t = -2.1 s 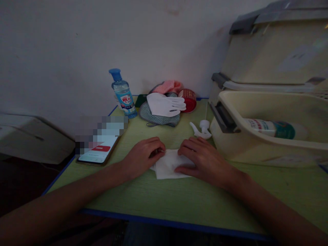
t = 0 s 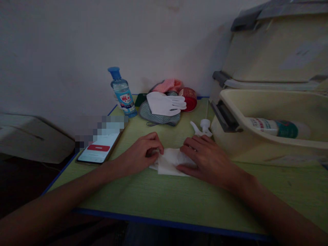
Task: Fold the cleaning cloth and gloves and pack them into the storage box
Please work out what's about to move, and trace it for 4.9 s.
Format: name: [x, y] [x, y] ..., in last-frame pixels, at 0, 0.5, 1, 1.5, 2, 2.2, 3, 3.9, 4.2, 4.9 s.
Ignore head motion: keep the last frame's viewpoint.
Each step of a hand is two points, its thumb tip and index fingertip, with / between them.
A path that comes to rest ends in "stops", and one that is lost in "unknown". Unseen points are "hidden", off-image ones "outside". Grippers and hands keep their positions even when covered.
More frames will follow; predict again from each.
white cleaning cloth: [172, 162] [169, 161] [169, 163] [170, 164] [171, 163] [171, 163] [175, 161] [178, 143] [182, 143] [180, 170]
left hand: [155, 152]/[163, 156] [164, 160]/[166, 156] [162, 170]/[165, 154] [162, 171]/[165, 155] [162, 172]/[166, 155] [162, 172]/[167, 155] [167, 171]/[170, 169] [167, 126]/[164, 136] [168, 123]/[168, 133] [178, 138]/[172, 148]
right hand: [178, 165]/[183, 155] [178, 167]/[171, 165] [179, 165]/[170, 159] [179, 175]/[173, 164] [187, 167]/[179, 168] [190, 167]/[178, 168] [188, 170]/[175, 164] [189, 134]/[188, 137] [190, 134]/[190, 135] [192, 184]/[180, 171]

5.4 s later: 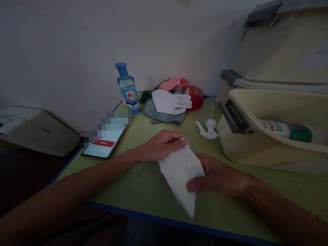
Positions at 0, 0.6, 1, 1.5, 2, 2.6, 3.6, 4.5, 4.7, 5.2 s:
white cleaning cloth: [182, 174] [184, 178] [184, 177] [189, 162] [195, 151] [194, 153] [193, 147] [191, 143] stops
left hand: [190, 142]/[179, 150] [206, 154]/[197, 157] [199, 156]/[191, 155] [193, 142]/[197, 144] [182, 162]/[197, 139] [183, 153]/[193, 137] [189, 151]/[196, 138] [194, 157]/[190, 136] [190, 154]/[190, 136] [188, 151]/[190, 137]
right hand: [187, 191]/[181, 181] [184, 189]/[185, 188] [186, 188]/[177, 180] [193, 171]/[178, 153] [196, 157]/[182, 139] [193, 159]/[182, 145] [189, 151]/[187, 140] [186, 146]/[187, 138] [189, 143]/[189, 138] [192, 144]/[200, 149]

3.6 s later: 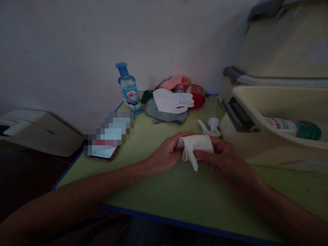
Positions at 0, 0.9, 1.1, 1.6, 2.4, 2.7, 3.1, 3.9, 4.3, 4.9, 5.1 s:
white cleaning cloth: [196, 147] [193, 143] [192, 143] [192, 142] [193, 142] [195, 140] [187, 143] [184, 153] [185, 151] [185, 146] [184, 142]
left hand: [192, 151]/[199, 137] [197, 156]/[193, 136] [194, 153]/[193, 136] [191, 151]/[192, 136] [188, 151]/[191, 135] [187, 145]/[190, 133] [183, 129]/[179, 140] [181, 135]/[178, 146] [190, 129]/[180, 141] [181, 129]/[180, 137] [180, 125]/[178, 134]
right hand: [192, 151]/[190, 139] [189, 146]/[189, 138] [192, 143]/[192, 137] [195, 144]/[203, 149] [195, 147]/[204, 142] [194, 146]/[204, 142] [184, 152]/[196, 148] [183, 155]/[184, 158] [188, 155]/[182, 158] [181, 159]/[183, 150] [185, 155]/[184, 145]

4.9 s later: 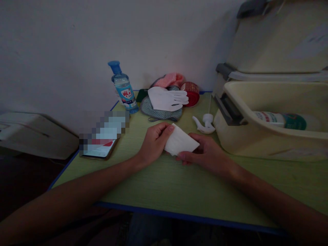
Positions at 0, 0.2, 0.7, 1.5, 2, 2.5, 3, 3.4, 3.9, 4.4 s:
white cleaning cloth: [180, 141] [178, 137] [186, 129] [188, 134] [193, 131] [193, 130] [190, 132] [189, 133] [186, 132] [186, 134]
left hand: [175, 125]/[174, 134] [174, 121]/[173, 130] [188, 141]/[182, 125] [187, 146]/[181, 129] [185, 142]/[181, 128] [181, 138]/[181, 129] [178, 135]/[177, 129] [182, 138]/[178, 130] [182, 132]/[178, 132] [186, 132]/[180, 134]
right hand: [176, 154]/[178, 146] [179, 150]/[179, 141] [191, 136]/[189, 131] [184, 136]/[186, 136] [188, 134]/[192, 135] [188, 134]/[188, 132] [188, 135]/[187, 132] [186, 137]/[187, 134] [184, 135]/[184, 135] [187, 131]/[182, 135]

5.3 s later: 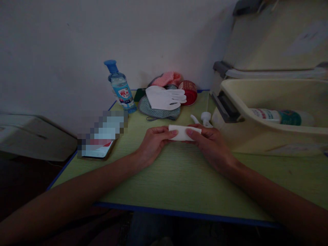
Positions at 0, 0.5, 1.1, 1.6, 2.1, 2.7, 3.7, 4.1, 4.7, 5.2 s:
white cleaning cloth: [183, 133] [181, 129] [183, 126] [186, 138] [180, 134] [182, 142] [180, 137] [179, 132] [180, 134] [183, 132]
left hand: [180, 131]/[173, 136] [178, 127]/[172, 130] [177, 125]/[179, 125] [189, 149]/[189, 140] [183, 135]/[181, 127] [182, 147]/[185, 137] [185, 138]/[182, 131] [185, 135]/[180, 130] [186, 138]/[175, 125] [183, 126]/[174, 119]
right hand: [186, 130]/[184, 138] [182, 133]/[179, 129] [186, 130]/[183, 130] [187, 129]/[185, 135] [184, 137]/[185, 129] [192, 146]/[192, 141] [187, 133]/[193, 132] [187, 135]/[199, 133] [193, 135]/[189, 136] [189, 144]/[188, 122]

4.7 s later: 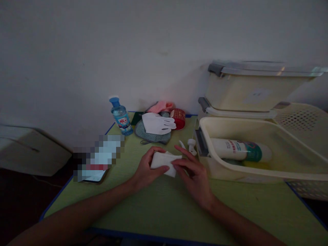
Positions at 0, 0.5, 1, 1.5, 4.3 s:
white cleaning cloth: [165, 163] [167, 162] [176, 165] [245, 125] [227, 159]
left hand: [170, 166]/[163, 153] [166, 158]/[161, 148] [169, 160]/[176, 156] [231, 130]/[241, 118] [224, 154]/[227, 156]
right hand: [175, 165]/[171, 166] [171, 173]/[171, 155] [187, 170]/[179, 159] [262, 130]/[252, 122] [237, 158]/[227, 158]

